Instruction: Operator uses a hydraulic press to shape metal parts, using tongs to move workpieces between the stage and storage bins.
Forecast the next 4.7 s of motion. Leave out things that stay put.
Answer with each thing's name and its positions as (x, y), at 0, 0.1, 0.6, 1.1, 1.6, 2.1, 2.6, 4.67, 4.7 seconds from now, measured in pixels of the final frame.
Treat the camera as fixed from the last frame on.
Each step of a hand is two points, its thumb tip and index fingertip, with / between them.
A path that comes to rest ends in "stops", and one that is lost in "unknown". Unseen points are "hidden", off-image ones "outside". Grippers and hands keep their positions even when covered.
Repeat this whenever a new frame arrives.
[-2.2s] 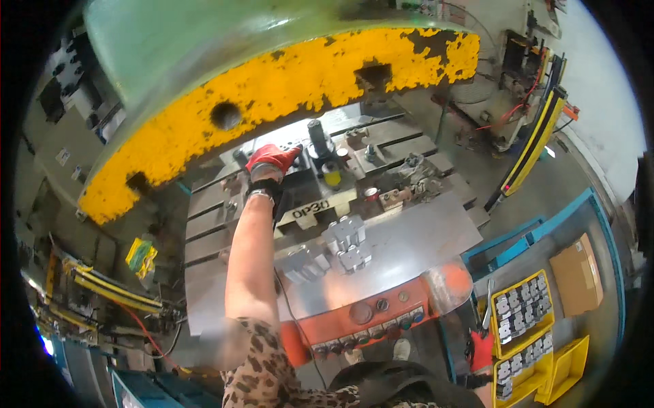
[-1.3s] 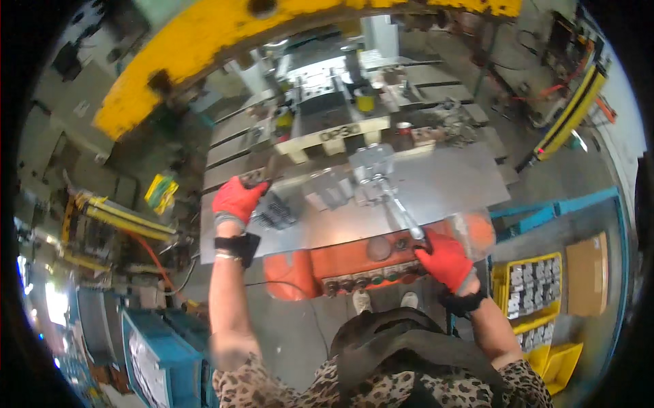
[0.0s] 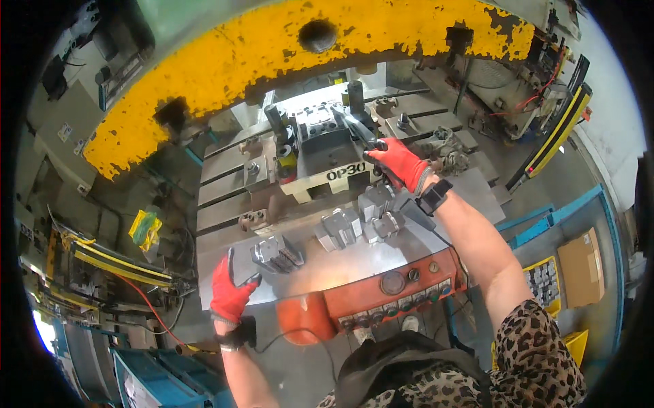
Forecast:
metal tongs with red handles: (361, 132) (360, 132) (345, 133) (362, 122) (350, 134) (340, 132) (510, 250) (503, 302) (505, 303)
left hand: (256, 281)/(231, 251) (250, 289)/(226, 263) (249, 310)/(225, 288) (249, 319)/(227, 302) (254, 319)/(234, 304) (260, 321)/(244, 307) (303, 324)/(296, 315) (342, 111)/(320, 114) (340, 110)/(319, 113)
right hand: (367, 153)/(374, 161) (366, 152)/(373, 157) (359, 157)/(369, 154) (374, 130)/(376, 144) (354, 154)/(361, 152) (366, 156)/(368, 153) (490, 273)/(495, 263) (486, 321)/(494, 316) (487, 322)/(494, 317)

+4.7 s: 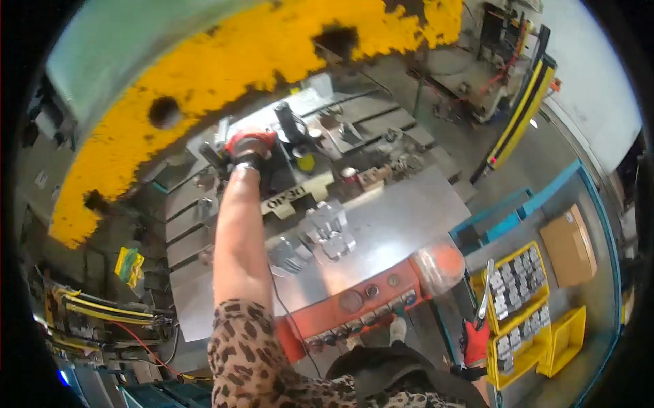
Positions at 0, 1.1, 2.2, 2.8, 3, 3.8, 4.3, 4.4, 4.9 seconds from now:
metal tongs with red handles: (484, 300) (380, 268) (311, 179) (277, 154) (271, 152) (437, 217) hidden hidden hidden
small metal plate: (252, 136) (213, 258) (224, 282) stops
small metal plate: hidden (338, 246) (252, 158) (252, 145) stops
left hand: (276, 133)/(259, 138) (226, 256)/(205, 262) (240, 298)/(216, 263) (231, 325)/(208, 305) (235, 322)/(212, 303) (238, 351)/(225, 343) (267, 338)/(270, 333) (267, 338)/(269, 334) (272, 343)/(272, 343)
right hand: (466, 322)/(474, 315) (406, 306)/(403, 280) (335, 211)/(338, 211) (287, 175)/(296, 172) (281, 180)/(288, 175) (434, 252)/(439, 232) (447, 258)/(443, 256) (440, 259)/(438, 254) (442, 259)/(437, 256)

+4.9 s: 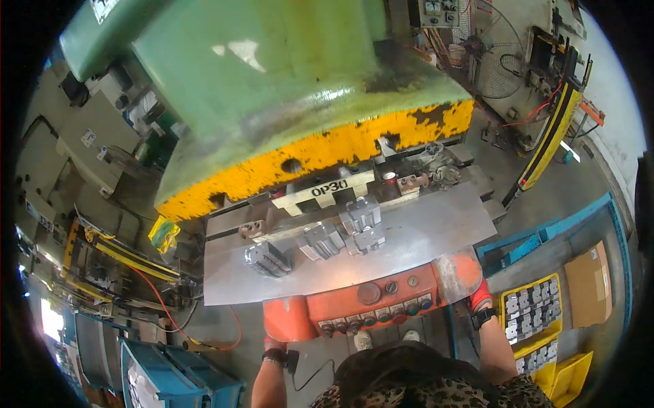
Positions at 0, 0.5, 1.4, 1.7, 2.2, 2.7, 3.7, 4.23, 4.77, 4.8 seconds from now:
stack of pressed metal plates: (268, 260) (268, 260) (268, 260) (268, 260) (268, 260) (273, 258) (460, 327) (526, 397) (516, 397) (516, 396)
small metal plate: (307, 140) (307, 140) (300, 129) (253, 222) (247, 244) hidden hidden hidden hidden hidden
left hand: (286, 325)/(286, 326) (247, 300)/(238, 303) (310, 129)/(291, 130) (268, 220)/(251, 223) (252, 244)/(247, 246) (252, 250)/(268, 252) (423, 312)/(433, 302) (529, 394)/(529, 379) (510, 397)/(515, 376) (510, 396)/(515, 377)
right hand: (465, 275)/(461, 271) (478, 284)/(475, 282) (454, 266)/(459, 247) (457, 261)/(466, 235) (347, 273)/(348, 243) (279, 235)/(275, 250) (482, 327)/(468, 317) (518, 398)/(521, 389) (510, 397)/(510, 391) (510, 397)/(510, 391)

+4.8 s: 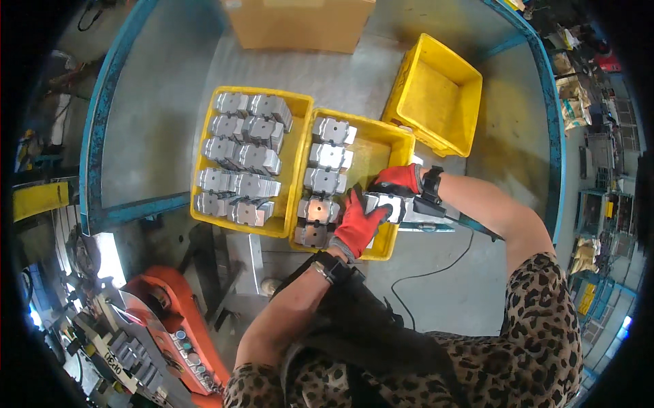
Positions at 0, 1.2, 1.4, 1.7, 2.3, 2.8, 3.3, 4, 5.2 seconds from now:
metal tongs with red handles: (138, 314) (138, 314) (138, 314) (138, 314) (138, 314) (138, 314) (138, 314) (138, 314) (122, 307)
stack of pressed metal plates: (383, 208) (360, 213) (361, 212) (363, 208) (363, 208) hidden hidden hidden hidden
left hand: (380, 210)/(355, 187) (313, 245)/(300, 215) (309, 254)/(292, 226) (308, 253)/(285, 227) (240, 303)/(212, 291) (180, 369)/(166, 364) (152, 344)/(151, 336) (155, 355)/(154, 351) (130, 350)/(122, 349)
right hand: (384, 203)/(376, 198) (358, 207)/(355, 206) (354, 204)/(353, 207) (372, 194)/(368, 192) (365, 174)/(364, 149) (141, 331)/(123, 313) (137, 330)/(141, 322) (133, 342)/(134, 340) (135, 303)/(118, 286)

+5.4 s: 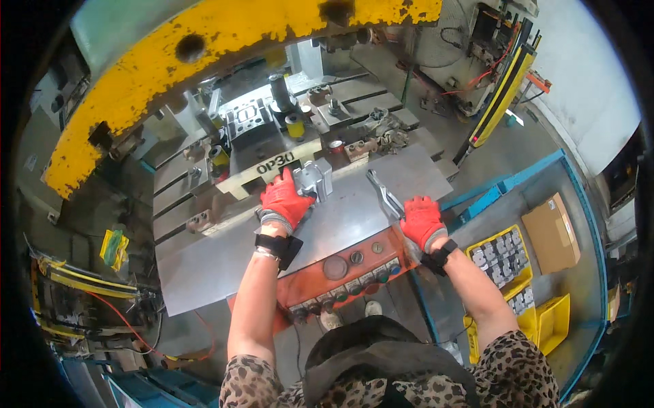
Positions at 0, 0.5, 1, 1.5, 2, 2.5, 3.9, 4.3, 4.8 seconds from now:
metal tongs with red handles: (389, 199) (384, 214) (353, 196) (322, 154) (273, 127) (269, 124) hidden hidden (447, 256)
small metal plate: hidden (311, 173) (307, 173) (258, 140) (246, 115) (243, 116) hidden hidden (245, 114)
left hand: (310, 197)/(286, 171) (253, 279)/(228, 258) (201, 306)/(180, 289) (250, 283)/(228, 262) (238, 289)/(219, 272) (226, 299)/(209, 283) (256, 309)/(258, 309) (259, 326)/(256, 324) (238, 125)/(215, 126)
right hand: (404, 221)/(411, 208) (395, 247)/(390, 234) (368, 226)/(361, 202) (336, 181)/(336, 180) (278, 148)/(284, 144) (295, 149)/(294, 128) (426, 235)/(423, 228) (425, 244)/(422, 237) (439, 272)/(442, 268)

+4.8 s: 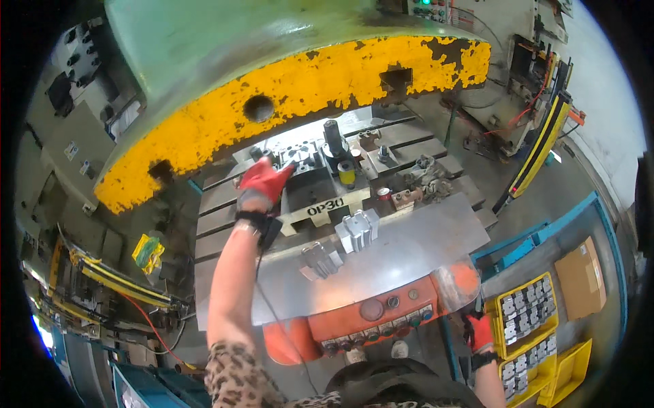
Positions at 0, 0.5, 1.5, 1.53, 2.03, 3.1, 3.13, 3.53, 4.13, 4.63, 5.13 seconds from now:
metal tongs with red handles: (478, 304) (436, 270) (328, 168) (327, 169) (322, 168) hidden hidden hidden hidden (496, 306) (396, 247)
small metal plate: (298, 156) (294, 142) (293, 291) (293, 291) (282, 290) stops
small metal plate: hidden (359, 224) (300, 154) (300, 154) (299, 155) (299, 155) (299, 155) (299, 155) (299, 155) (296, 145) (273, 189)
left hand: (291, 167)/(268, 163) (315, 139)/(298, 139) (305, 291)/(278, 284) (305, 291)/(278, 284) (293, 290)/(268, 285) (287, 334)/(289, 335) (287, 334)/(289, 335) (287, 339)/(291, 341) (250, 291)/(235, 296) (319, 144)/(298, 146) (291, 186)/(269, 191)
right hand: (469, 318)/(472, 314) (441, 318)/(451, 296) (325, 188)/(336, 191) (324, 187)/(335, 190) (324, 189)/(334, 188) (459, 283)/(457, 276) (459, 284)/(458, 277) (460, 284)/(457, 278) (462, 285)/(459, 278) (474, 333)/(483, 328) (407, 280)/(412, 259)

